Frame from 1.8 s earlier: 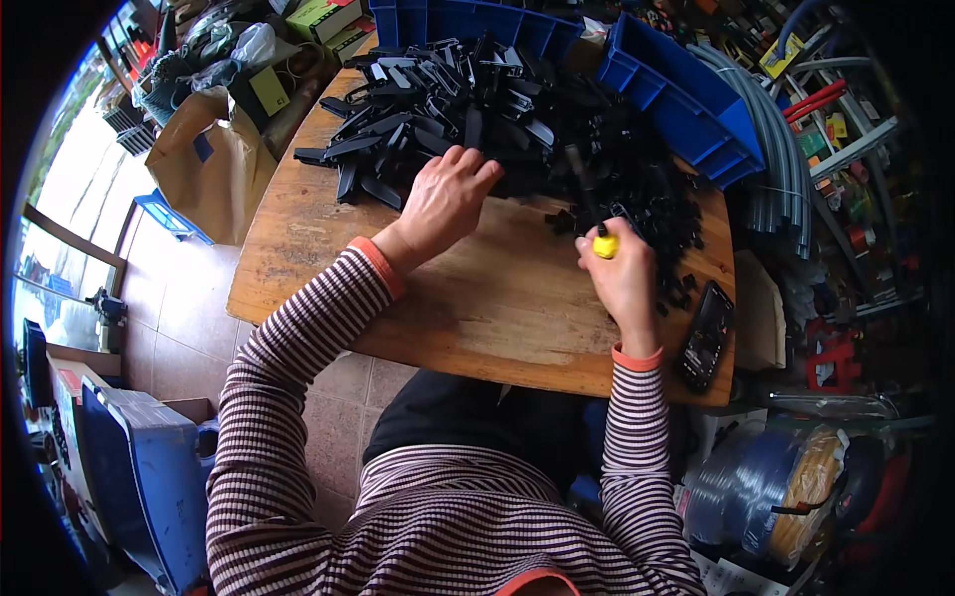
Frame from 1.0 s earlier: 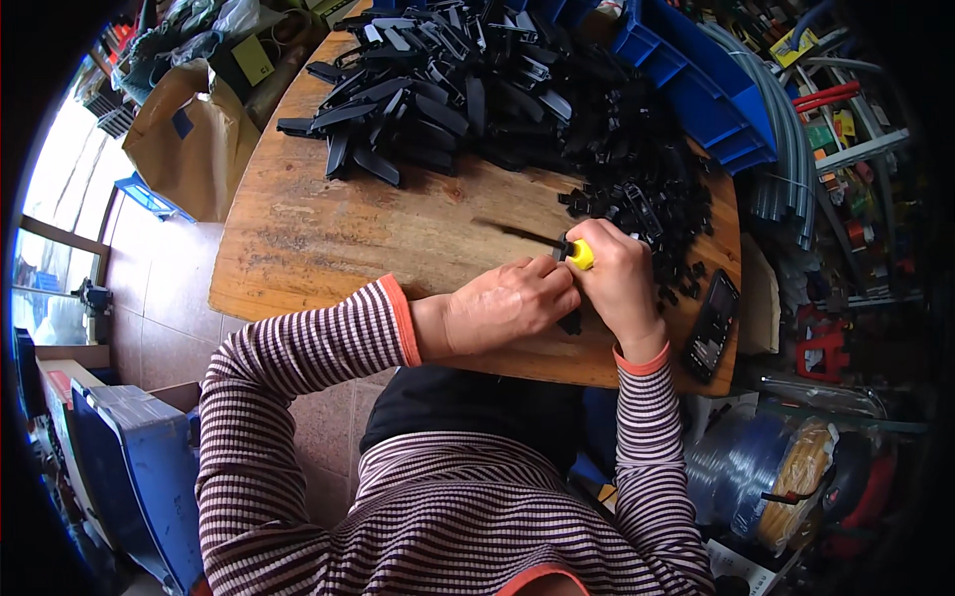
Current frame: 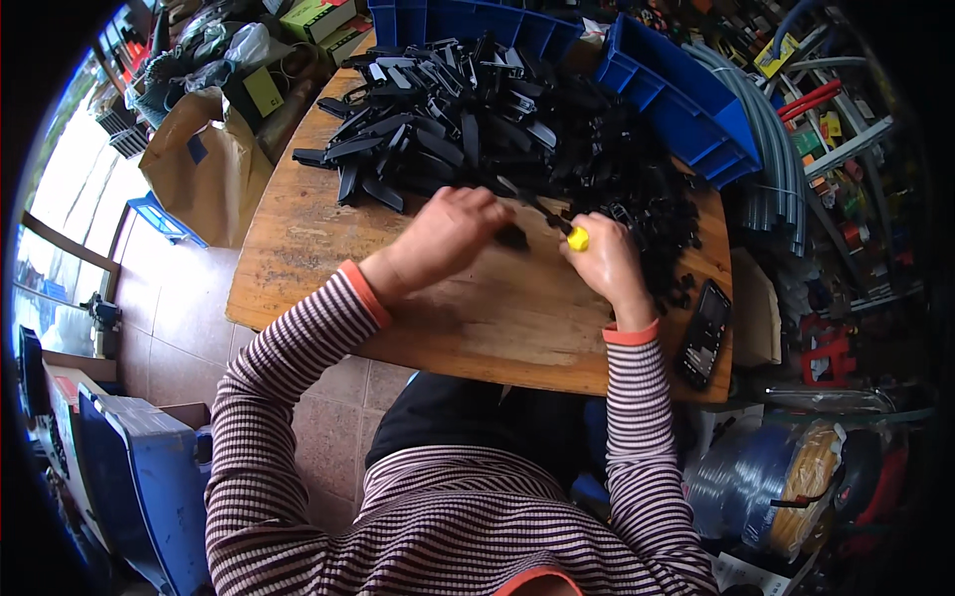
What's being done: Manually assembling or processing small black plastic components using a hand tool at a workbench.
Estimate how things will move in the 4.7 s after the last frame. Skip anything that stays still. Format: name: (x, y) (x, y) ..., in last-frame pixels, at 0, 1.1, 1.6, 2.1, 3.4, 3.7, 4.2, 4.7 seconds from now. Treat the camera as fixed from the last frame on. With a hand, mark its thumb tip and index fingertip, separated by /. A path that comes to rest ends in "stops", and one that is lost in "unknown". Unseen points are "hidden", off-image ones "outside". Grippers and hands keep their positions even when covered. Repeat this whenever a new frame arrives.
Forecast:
yellow-handled screwdriver: (571, 232) (603, 272) (634, 269) (551, 266) (567, 225) (568, 225) (583, 233) (586, 240)
bunch of long black plastic parts: (504, 232) hidden hidden (529, 286) (530, 293) (502, 208) (523, 251) (549, 282)
left hand: (492, 238)/(507, 220) (528, 188)/(559, 165) (526, 319)/(554, 302) (504, 327)/(527, 308) (512, 295)/(534, 281) (488, 208)/(512, 196) (507, 247)/(530, 236) (519, 294)/(543, 273)
right hand: (564, 240)/(575, 230) (595, 281)/(606, 265) (606, 267)/(616, 266) (539, 266)/(546, 260) (560, 228)/(569, 220) (565, 230)/(574, 221) (587, 243)/(590, 236) (577, 255)/(588, 239)

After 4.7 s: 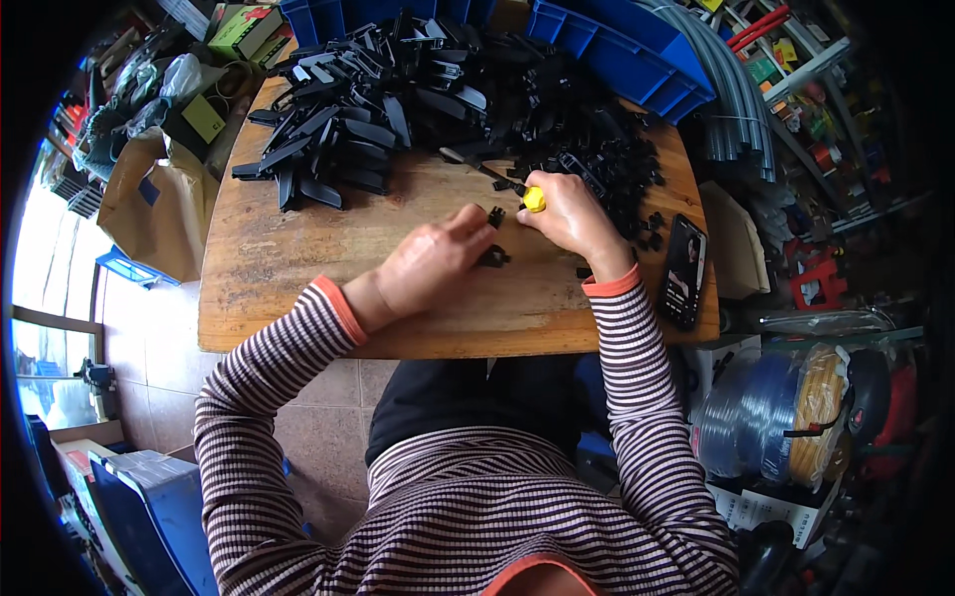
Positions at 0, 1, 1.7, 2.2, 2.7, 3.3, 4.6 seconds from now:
yellow-handled screwdriver: (525, 194) (507, 226) (498, 171) (536, 172) (570, 199) (564, 199) (509, 196)
bunch of long black plastic parts: (491, 247) (491, 282) (492, 267) hidden hidden (487, 261) (463, 257)
left hand: (461, 266)/(483, 239) (472, 279)/(498, 260) (470, 274)/(493, 257) (453, 170)/(465, 150) (435, 168)/(452, 146) (476, 253)/(496, 234) (459, 272)/(473, 253)
right hand: (519, 211)/(527, 192) (506, 224)/(502, 212) (483, 176)/(489, 163) (517, 191)/(530, 180) (531, 203)/(541, 200) (528, 208)/(538, 204) (484, 206)/(490, 194)

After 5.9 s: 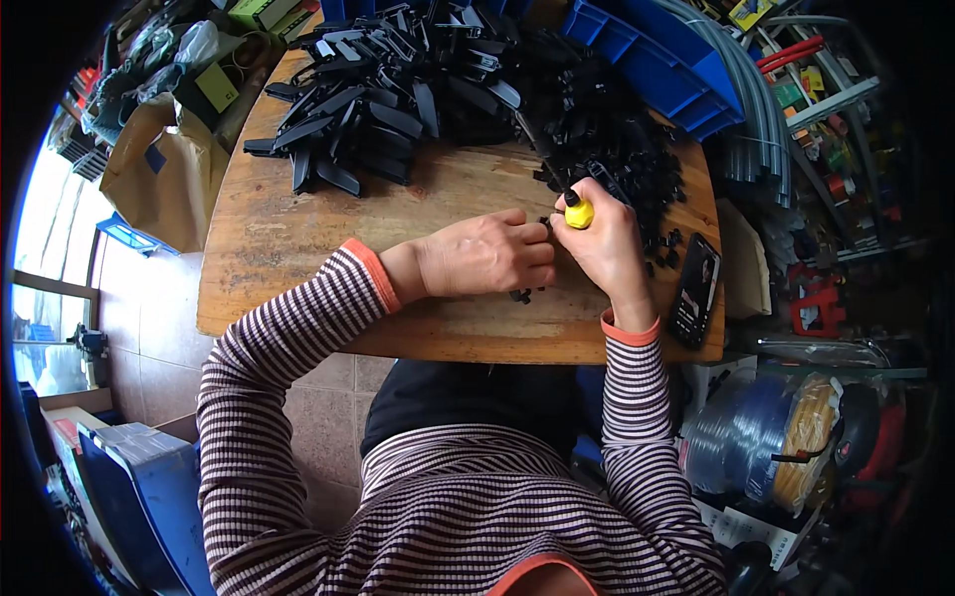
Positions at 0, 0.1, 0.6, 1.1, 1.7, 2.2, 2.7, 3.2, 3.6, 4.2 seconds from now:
yellow-handled screwdriver: (573, 206) (576, 207) (574, 213) (538, 230) (618, 177) (643, 178) (586, 262) (696, 280) (622, 286) (614, 238)
bunch of long black plastic parts: (528, 274) (526, 274) (527, 278) (523, 295) (528, 279) (537, 243) outside hidden hidden hidden
long black plastic part: hidden hidden hidden hidden hidden hidden (571, 236) (571, 236) (538, 245) (516, 237)
left hand: (521, 275)/(543, 268) (516, 273)/(539, 264) (514, 285)/(536, 270) (512, 294)/(525, 279) (518, 292)/(533, 277) (524, 247)/(546, 228) outside (555, 247)/(583, 232) (531, 299)/(564, 294) (500, 293)/(525, 270)
right hand: (555, 215)/(568, 204) (560, 215)/(573, 204) (559, 221)/(570, 210) (542, 231)/(542, 220) (575, 155)/(578, 167) (621, 186)/(637, 173) (574, 276)/(593, 250) (660, 279)/(673, 262) (614, 294)/(628, 278) (580, 245)/(585, 234)

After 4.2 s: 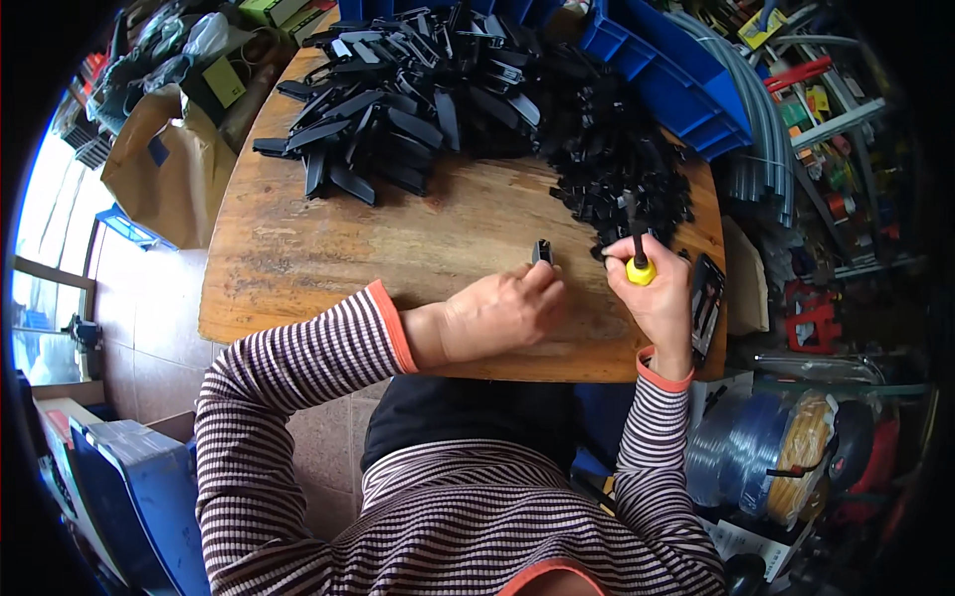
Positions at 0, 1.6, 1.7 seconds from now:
yellow-handled screwdriver: (639, 261) (550, 261) (550, 261)
right hand: (605, 266)/(611, 256) (538, 258)/(540, 242) (538, 259)/(539, 242)

